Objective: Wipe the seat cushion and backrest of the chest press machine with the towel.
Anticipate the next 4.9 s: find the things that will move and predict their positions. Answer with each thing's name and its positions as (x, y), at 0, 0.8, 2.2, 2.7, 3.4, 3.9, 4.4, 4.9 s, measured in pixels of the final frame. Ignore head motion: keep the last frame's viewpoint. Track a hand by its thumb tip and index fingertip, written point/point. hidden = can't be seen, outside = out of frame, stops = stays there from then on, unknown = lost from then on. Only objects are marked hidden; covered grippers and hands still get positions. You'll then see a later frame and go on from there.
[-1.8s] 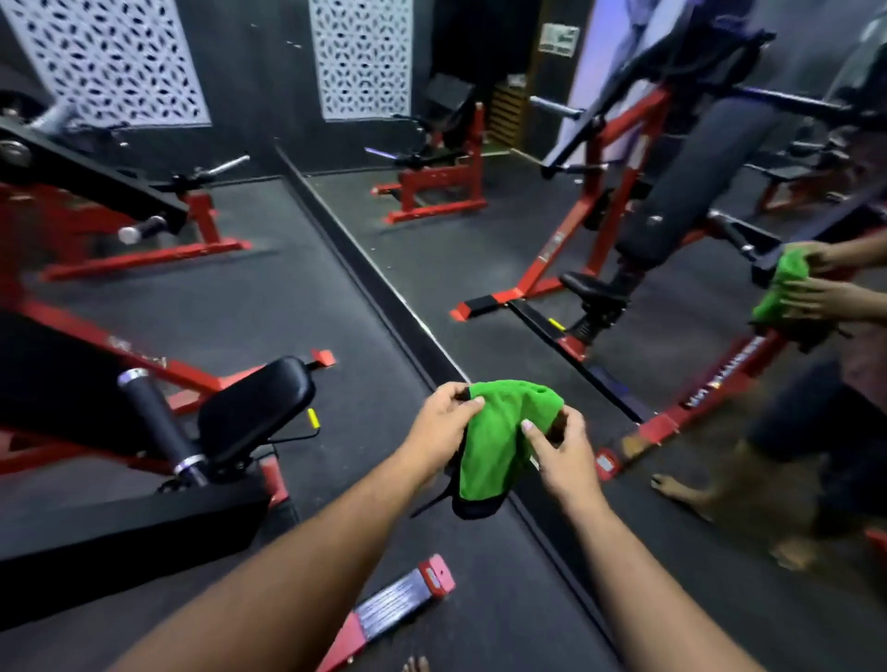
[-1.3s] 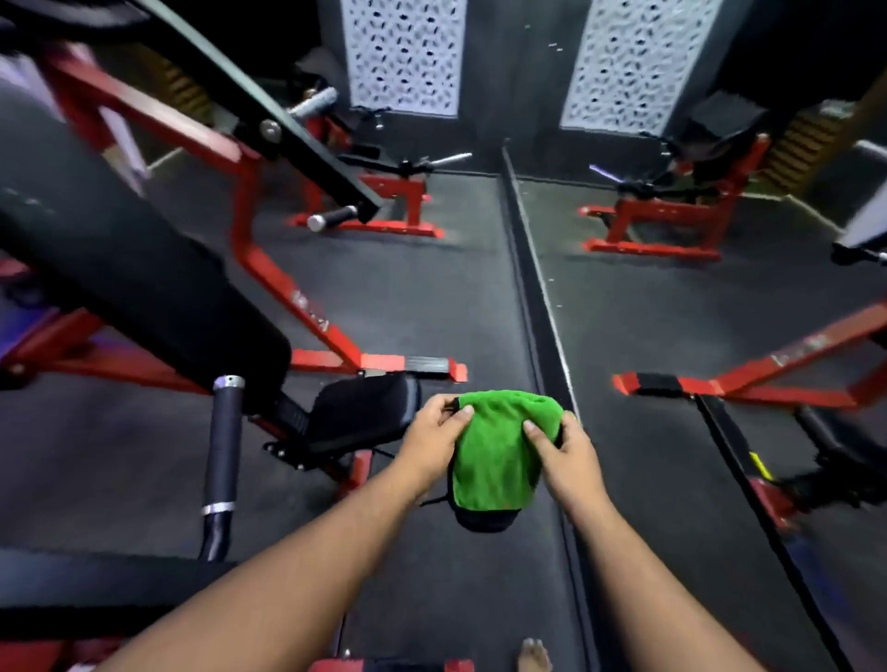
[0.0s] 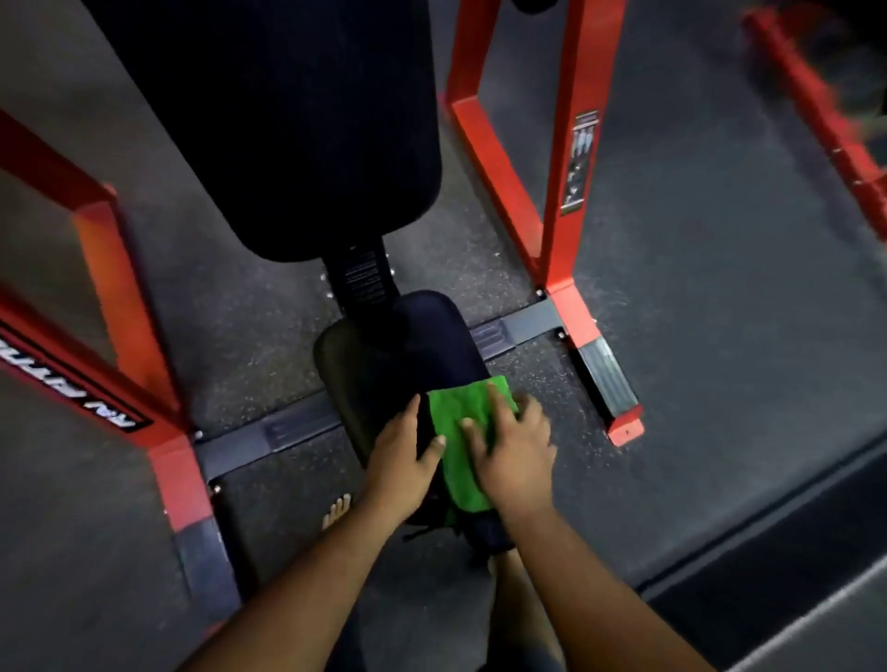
green and black towel: (471, 446) (472, 409) (468, 370) (429, 316) (383, 345) (414, 361) (448, 369) (462, 382)
left hand: (441, 434)/(413, 398) (414, 428)/(403, 390) (440, 418)/(409, 380) (435, 419)/(382, 392) (432, 424)/(380, 400) (429, 425)/(369, 402) (428, 428)/(376, 403) (425, 429)/(378, 403)
right hand: (465, 422)/(491, 387) (429, 418)/(443, 365) (450, 364)/(444, 330) (403, 319)/(392, 290) (374, 361)/(343, 345) (399, 381)/(373, 354) (432, 383)/(413, 348) (433, 408)/(430, 360)

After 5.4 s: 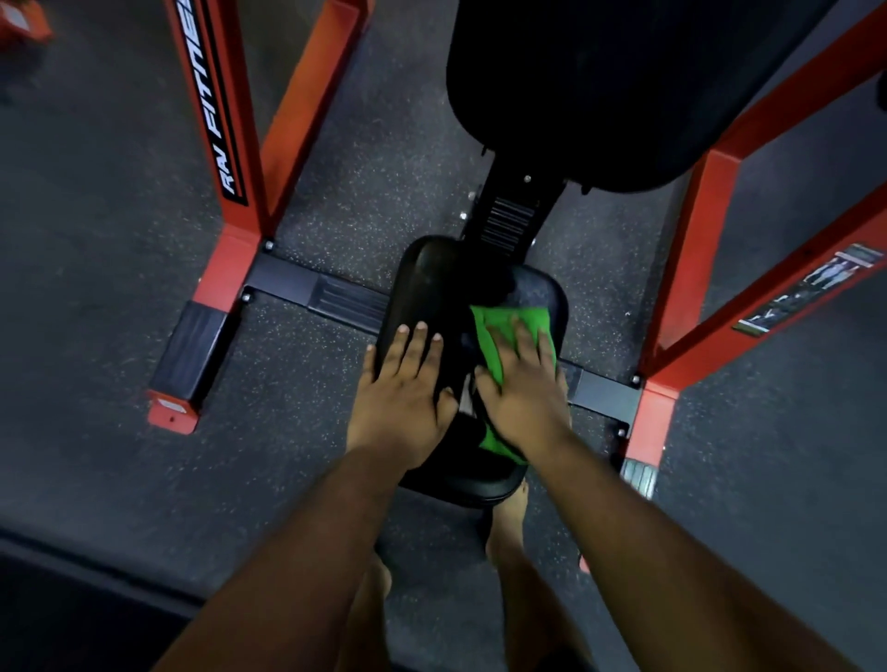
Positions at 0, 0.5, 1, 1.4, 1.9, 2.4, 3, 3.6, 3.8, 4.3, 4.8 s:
green and black towel: (514, 374) (489, 415) (461, 375) (426, 291) (412, 371) (451, 433) (512, 399) (525, 394) (525, 309) (490, 293) (507, 333)
left hand: (447, 387)/(434, 333) (427, 399)/(405, 345) (423, 389)/(373, 351) (424, 391)/(365, 352) (374, 413)/(329, 379) (383, 446)/(345, 397) (435, 403)/(397, 352) (434, 406)/(395, 350) (432, 405)/(389, 347) (434, 405)/(381, 349) (439, 406)/(398, 352)
right hand: (479, 366)/(497, 325) (447, 418)/(459, 364) (426, 385)/(414, 336) (388, 299)/(387, 278) (372, 398)/(358, 364) (406, 446)/(402, 391) (476, 382)/(489, 342) (490, 374)/(508, 338) (502, 275)/(525, 255) (457, 288)/(464, 254) (474, 319)/(479, 281)

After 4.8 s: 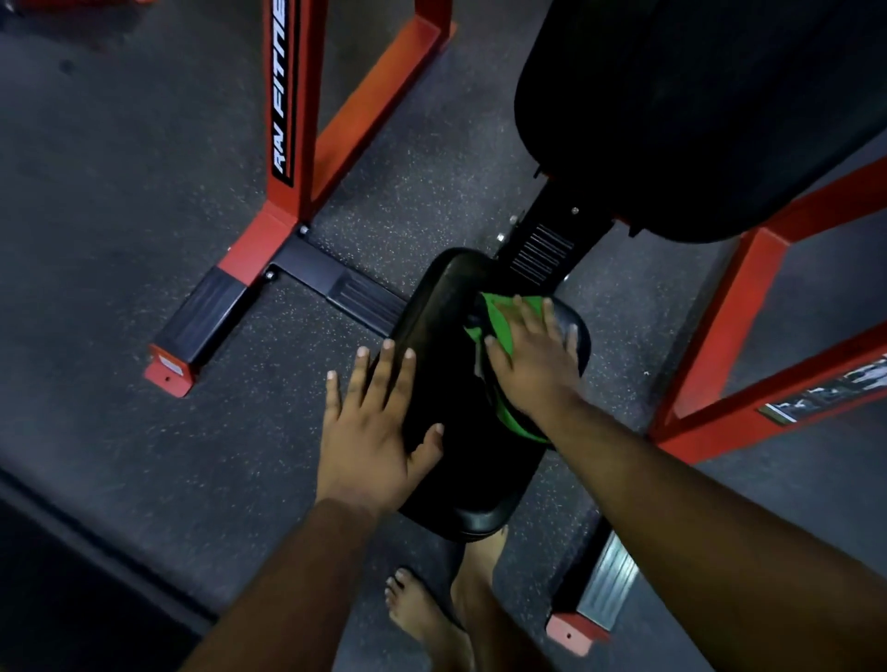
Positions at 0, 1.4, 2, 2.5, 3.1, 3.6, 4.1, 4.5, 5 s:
green and black towel: (523, 360) (506, 496) (709, 381) hidden hidden hidden hidden hidden hidden
left hand: (436, 420)/(405, 355) (409, 486)/(370, 405) (576, 160)/(743, 58) unknown
right hand: (491, 339)/(504, 302) (483, 492)/(491, 414) unknown

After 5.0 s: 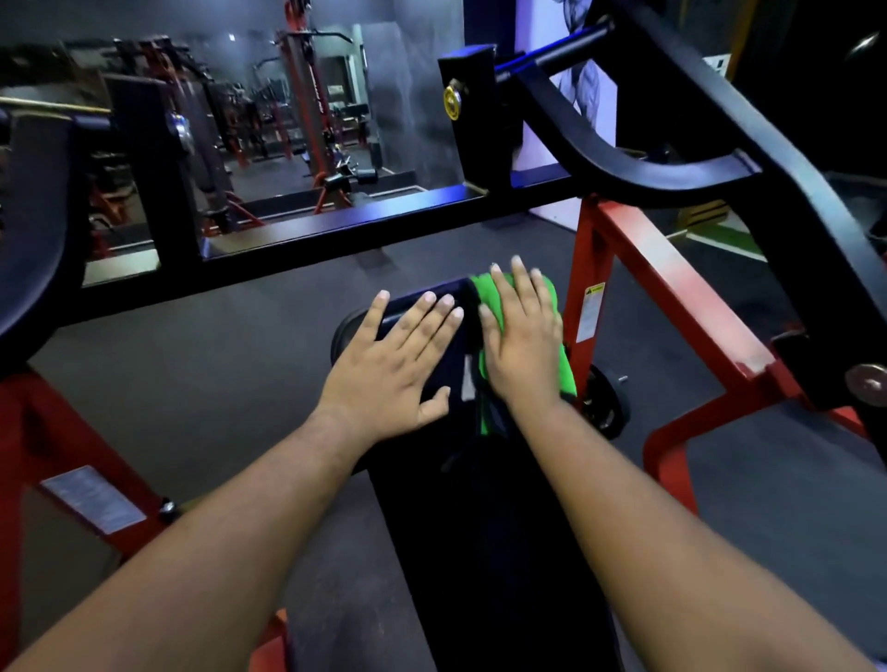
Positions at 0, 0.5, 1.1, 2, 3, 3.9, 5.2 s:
green and black towel: (521, 346) (523, 347) (458, 339) (414, 369) (510, 386) (530, 529) (551, 534)
left hand: (444, 385)/(447, 308) (443, 383)/(445, 306) (381, 376)/(367, 301) (371, 381)/(346, 305) (445, 415)/(461, 346) (443, 418)/(461, 352) (469, 473)/(491, 409)
right hand: (484, 308)/(492, 272) (486, 308)/(499, 268) (416, 307)/(431, 267) (376, 349)/(394, 297) (480, 365)/(502, 318) (495, 519)/(538, 483) (535, 497)/(572, 477)

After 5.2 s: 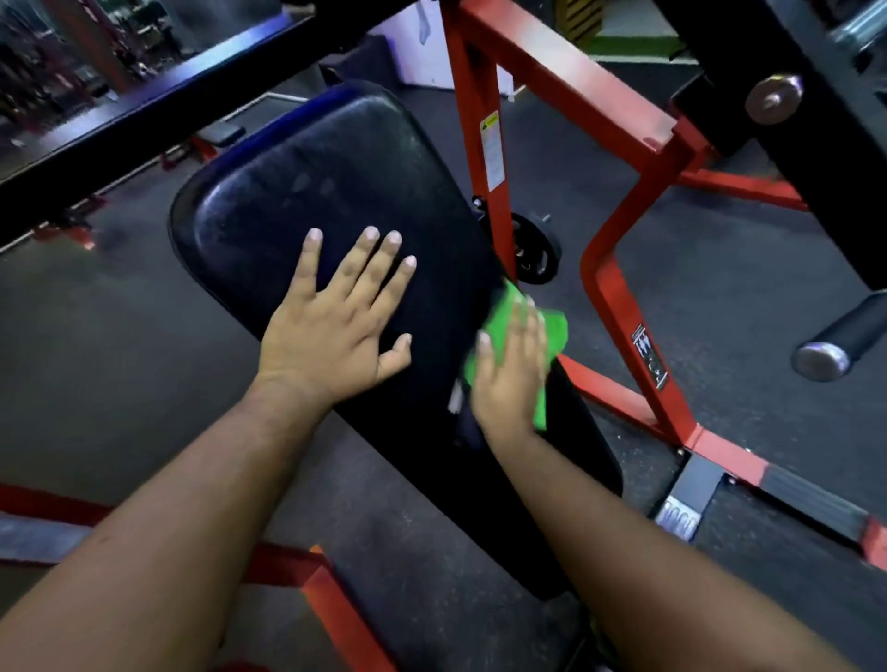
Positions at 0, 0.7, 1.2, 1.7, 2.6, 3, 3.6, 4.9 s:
green and black towel: (513, 360) (538, 374) (563, 409) (579, 436) (585, 550) (575, 462) (577, 539) (580, 478)
left hand: (406, 329)/(403, 252) (487, 382)/(502, 316) (524, 439)/(552, 377) (529, 441)/(554, 381) stops
right hand: (486, 333)/(517, 301) (511, 368)/(536, 330) (539, 401)/(564, 367) (563, 419)/(583, 391) (567, 528)/(608, 513) (556, 441)/(583, 413) (562, 513)/(599, 490) (570, 456)/(596, 438)

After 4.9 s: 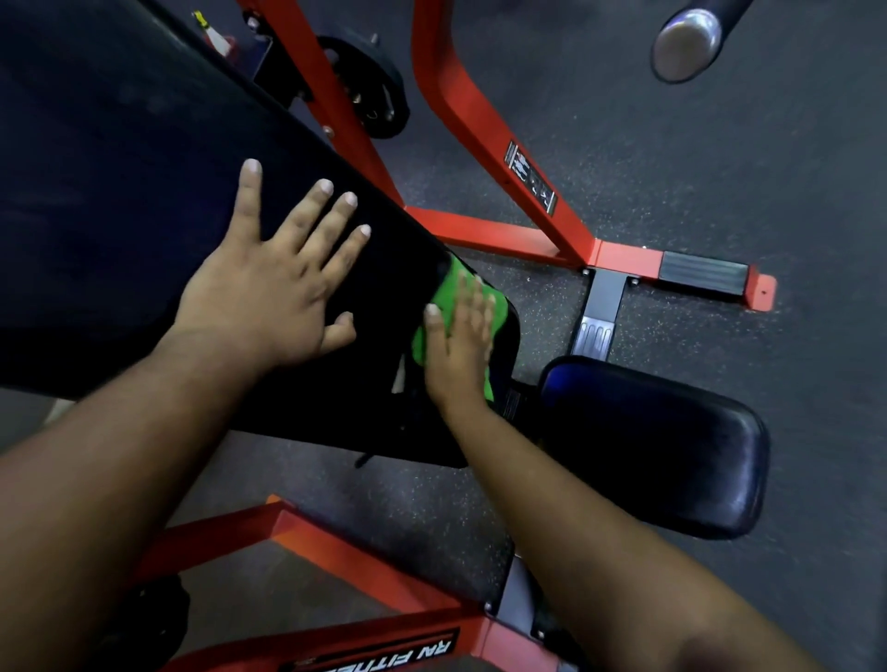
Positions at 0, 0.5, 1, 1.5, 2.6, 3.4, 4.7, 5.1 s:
green and black towel: (457, 330) (480, 415) (465, 403) (366, 359) outside outside (175, 67) (335, 174)
left hand: (363, 310)/(369, 214) (363, 310)/(369, 216) (364, 311)/(369, 217) (90, 283)/outside unknown
right hand: (434, 308)/(465, 277) (456, 397)/(489, 377) (432, 414)/(454, 364) (347, 409)/(312, 337) outside outside (105, 49)/outside (300, 147)/(316, 113)

